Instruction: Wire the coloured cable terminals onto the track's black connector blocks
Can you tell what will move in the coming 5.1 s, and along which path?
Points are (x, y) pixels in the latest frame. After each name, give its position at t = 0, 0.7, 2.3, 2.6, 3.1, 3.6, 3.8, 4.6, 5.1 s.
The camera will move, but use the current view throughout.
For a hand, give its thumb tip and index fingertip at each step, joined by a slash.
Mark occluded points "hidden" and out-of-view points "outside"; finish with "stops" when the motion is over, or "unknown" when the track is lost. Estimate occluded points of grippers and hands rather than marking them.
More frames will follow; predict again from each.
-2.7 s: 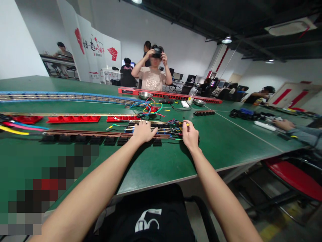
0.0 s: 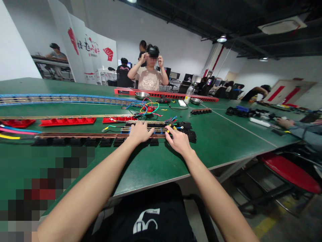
yellow-handled pliers: (174, 128) hidden (179, 126) (181, 126) (192, 142) (182, 146) (182, 148) (179, 152) (179, 150)
right hand: (166, 134)/(166, 127) (173, 127)/(170, 124) (173, 128)/(177, 121) (180, 131)/(183, 121) (197, 147)/(198, 131) (185, 155)/(183, 141) (183, 159)/(180, 142) (181, 163)/(173, 146) (175, 155)/(175, 140)

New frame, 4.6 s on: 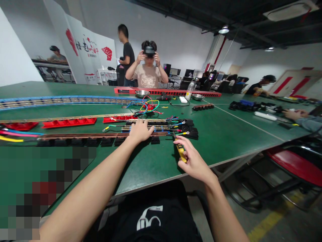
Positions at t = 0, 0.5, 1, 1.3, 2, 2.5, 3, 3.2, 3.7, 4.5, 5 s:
yellow-handled pliers: (180, 149) (180, 148) (177, 151) (177, 150) (179, 150) (179, 148) (184, 145) (186, 143) (190, 140) (191, 141) (193, 141)
right hand: (183, 161)/(174, 144) (176, 153)/(176, 138) (179, 155)/(168, 142) (179, 154)/(167, 145) (175, 154)/(175, 143) (174, 152)/(178, 142) (180, 148)/(182, 138) (183, 145)/(187, 135) (192, 143)/(197, 133) (210, 136)/(197, 134) (204, 139)/(197, 136)

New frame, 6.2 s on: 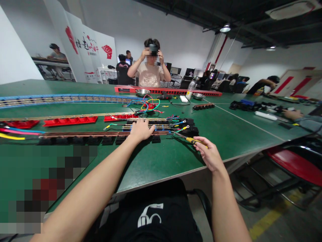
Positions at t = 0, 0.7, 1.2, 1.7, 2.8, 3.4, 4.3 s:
right hand: (195, 142)/(194, 138) (193, 147)/(195, 144) (192, 148)/(196, 144) (191, 150)/(194, 141) stops

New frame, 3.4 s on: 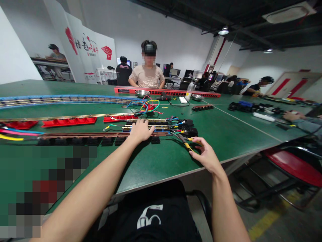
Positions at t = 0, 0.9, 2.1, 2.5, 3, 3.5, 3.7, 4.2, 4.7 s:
yellow-handled pliers: (189, 143) (188, 145) (187, 147) (186, 146) (188, 146) (199, 146) (199, 141) (187, 141) (186, 141)
right hand: (190, 151)/(193, 142) (188, 151)/(190, 143) (193, 142)/(186, 141) (195, 138)/(189, 140) (193, 138)/(188, 139) (204, 140)/(197, 141) (204, 138)/(197, 136) (193, 136)/(188, 136) (189, 139)/(184, 135)

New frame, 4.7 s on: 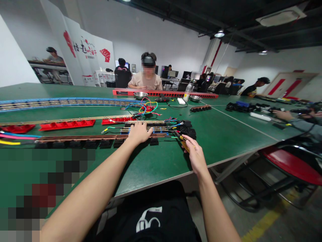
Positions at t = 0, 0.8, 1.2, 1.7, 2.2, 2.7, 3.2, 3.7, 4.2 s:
yellow-handled pliers: (184, 142) (178, 141) (176, 141) (176, 142) (178, 143) (180, 140) (186, 142) (187, 142) (185, 138)
black connector block with coloured wires: (189, 132) (190, 125) (188, 124) (187, 123) (190, 127) (189, 132) stops
right hand: (187, 140)/(182, 136) (174, 150)/(172, 142) (174, 152)/(171, 144) (175, 152)/(170, 143) (174, 149)/(171, 145) (182, 142)/(179, 141) (184, 140)/(182, 137) (188, 141)/(187, 137) (187, 139)/(185, 134)

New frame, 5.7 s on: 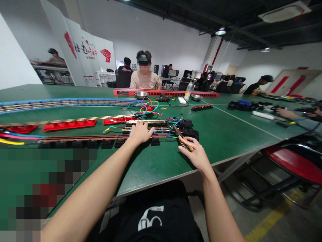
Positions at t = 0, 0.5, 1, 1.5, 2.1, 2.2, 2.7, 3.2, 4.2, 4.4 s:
yellow-handled pliers: (183, 142) (184, 138) (182, 138) (182, 138) (185, 137) (185, 138) (184, 141) (183, 141) (186, 137) (189, 137)
right hand: (180, 147)/(180, 138) (184, 147)/(180, 140) (186, 147)/(178, 144) (184, 147)/(178, 145) (187, 141)/(183, 137) (188, 141)/(184, 136) (187, 139)/(184, 134) (188, 137)/(185, 134) (185, 142)/(189, 131) (189, 142)/(194, 131)

